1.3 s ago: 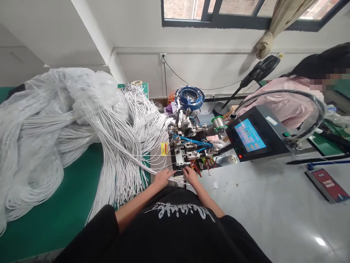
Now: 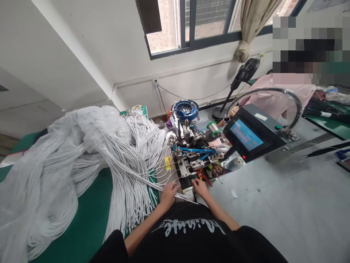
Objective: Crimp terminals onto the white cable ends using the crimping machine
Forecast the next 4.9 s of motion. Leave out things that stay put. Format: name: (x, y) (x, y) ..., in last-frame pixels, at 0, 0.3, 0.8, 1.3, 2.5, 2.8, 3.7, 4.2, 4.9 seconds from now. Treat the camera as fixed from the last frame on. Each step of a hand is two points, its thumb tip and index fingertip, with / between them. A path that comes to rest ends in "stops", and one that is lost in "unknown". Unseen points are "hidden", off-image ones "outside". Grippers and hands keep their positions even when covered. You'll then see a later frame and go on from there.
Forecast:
white cable: hidden (180, 194) (174, 196) (177, 190) (180, 185) (181, 185) (172, 182) (172, 182) hidden
white cable: hidden hidden hidden hidden hidden hidden hidden (182, 196) (182, 186)
right hand: (192, 181)/(193, 187) (186, 193)/(184, 191) (183, 196)/(181, 196) (187, 181)/(187, 182) (190, 182)/(191, 185) (191, 181)/(191, 184) (191, 183)/(193, 188) (186, 196)/(187, 198) (186, 182)/(188, 185)

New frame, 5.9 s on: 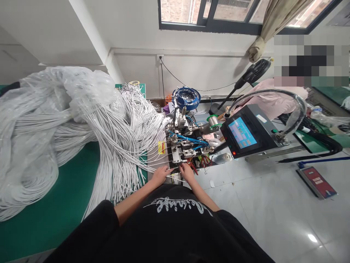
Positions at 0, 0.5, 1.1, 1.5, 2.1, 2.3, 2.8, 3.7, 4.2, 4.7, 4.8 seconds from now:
white cable: (174, 169) (174, 168) (165, 164) hidden hidden hidden hidden hidden hidden hidden hidden
white cable: hidden hidden hidden (170, 179) (174, 172) (174, 172) (174, 170) (173, 169) (165, 163) hidden hidden
right hand: (180, 167)/(180, 169) (181, 167)/(180, 170) (183, 168)/(182, 172) (175, 179)/(177, 182) (181, 168)/(181, 172) (179, 166)/(179, 171) (181, 168)/(180, 169) (180, 167)/(181, 170) (184, 167)/(183, 171) (174, 175)/(175, 177) (175, 173)/(176, 176)

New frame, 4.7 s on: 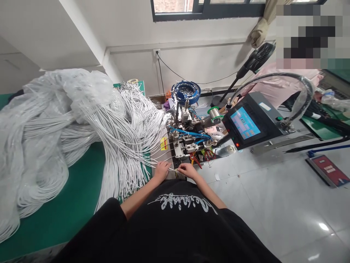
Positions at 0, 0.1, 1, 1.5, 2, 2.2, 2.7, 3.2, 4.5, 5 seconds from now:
bunch of white cables: (149, 165) (149, 165) (152, 164) (152, 164) (152, 164) (152, 164) (151, 164) (152, 164) (150, 159) (152, 158)
white cable: (173, 169) (173, 169) (178, 164) (177, 163) (170, 158) (170, 158) hidden hidden hidden hidden
white cable: hidden hidden hidden hidden hidden hidden hidden (169, 171) (175, 165) (176, 167)
right hand: (178, 169)/(179, 172) (179, 168)/(180, 170) (183, 162)/(183, 165) (184, 162)/(184, 164) (184, 161)/(185, 165) (186, 162)/(186, 165) (178, 166)/(178, 169) (169, 172)/(170, 172) (181, 165)/(182, 167) (181, 166)/(182, 168)

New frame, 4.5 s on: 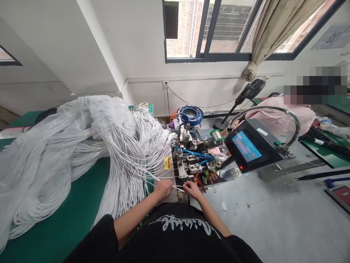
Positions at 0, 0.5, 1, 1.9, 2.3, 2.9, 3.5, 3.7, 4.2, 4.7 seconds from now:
bunch of white cables: (153, 178) (155, 177) (156, 177) (158, 175) (159, 175) (146, 176) (147, 184) (149, 183) (153, 180) (154, 180)
white cable: (178, 186) (178, 189) (178, 189) (180, 182) (181, 182) (167, 177) hidden hidden hidden hidden
white cable: hidden hidden hidden hidden hidden (172, 186) (176, 191) (179, 191) (179, 190) (180, 185)
left hand: (171, 186)/(171, 187) (171, 189)/(172, 189) (172, 191)/(173, 192) (175, 184)/(179, 184) (175, 184)/(179, 184) (164, 186)/(164, 186) (167, 192)/(166, 194) (170, 193)/(169, 194) (170, 188)/(175, 185) (172, 187)/(177, 184)

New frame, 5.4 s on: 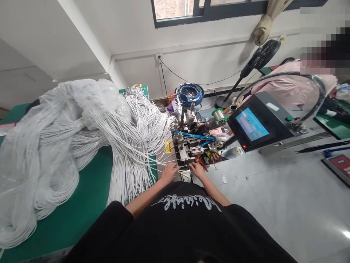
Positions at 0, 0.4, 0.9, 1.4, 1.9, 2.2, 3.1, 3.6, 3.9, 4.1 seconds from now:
bunch of white cables: (159, 163) (159, 162) (155, 166) (155, 170) (156, 171) (156, 171) (154, 169) stops
white cable: (183, 166) (174, 160) hidden hidden hidden hidden hidden hidden hidden hidden
white cable: hidden hidden (180, 171) (182, 172) (183, 173) (183, 173) (180, 167) (180, 166) (175, 164) (175, 164)
left hand: (175, 171)/(180, 167) (174, 170)/(180, 167) (171, 171)/(176, 168) (173, 177)/(177, 172) (175, 177)/(177, 177) (170, 180)/(178, 175) (169, 175)/(175, 169) stops
right hand: (190, 165)/(191, 169) (193, 168)/(195, 171) (187, 169)/(188, 172) (193, 166)/(189, 166) (192, 163)/(191, 163) (191, 164)/(189, 164) (189, 164)/(188, 166) (189, 164)/(189, 166) (190, 164)/(190, 167) (184, 170)/(185, 172)

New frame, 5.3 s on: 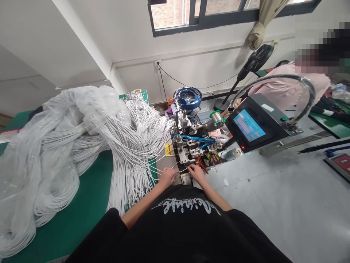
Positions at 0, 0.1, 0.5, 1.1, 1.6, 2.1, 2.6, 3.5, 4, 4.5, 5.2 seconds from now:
white cable: (182, 171) (182, 170) (182, 169) (182, 169) (173, 163) hidden hidden hidden hidden hidden hidden
white cable: hidden hidden hidden hidden hidden (172, 178) (179, 174) (180, 170) (182, 173) (184, 172) (183, 169)
left hand: (176, 174)/(179, 172) (176, 173)/(180, 171) (174, 174)/(180, 170) (173, 175)/(178, 170) (171, 174)/(174, 168) (172, 177)/(170, 177) (177, 174)/(177, 175) (178, 173)/(178, 175) (180, 176)/(179, 178) (180, 173)/(183, 172) (179, 170)/(183, 169)
right hand: (188, 167)/(188, 170) (189, 167)/(189, 170) (189, 167)/(188, 169) (189, 167)/(189, 170) (193, 168)/(193, 173) (189, 170)/(189, 174) (182, 174)/(182, 176) (184, 166)/(185, 171) (184, 168)/(185, 173) (189, 168)/(190, 171) (188, 167)/(189, 169)

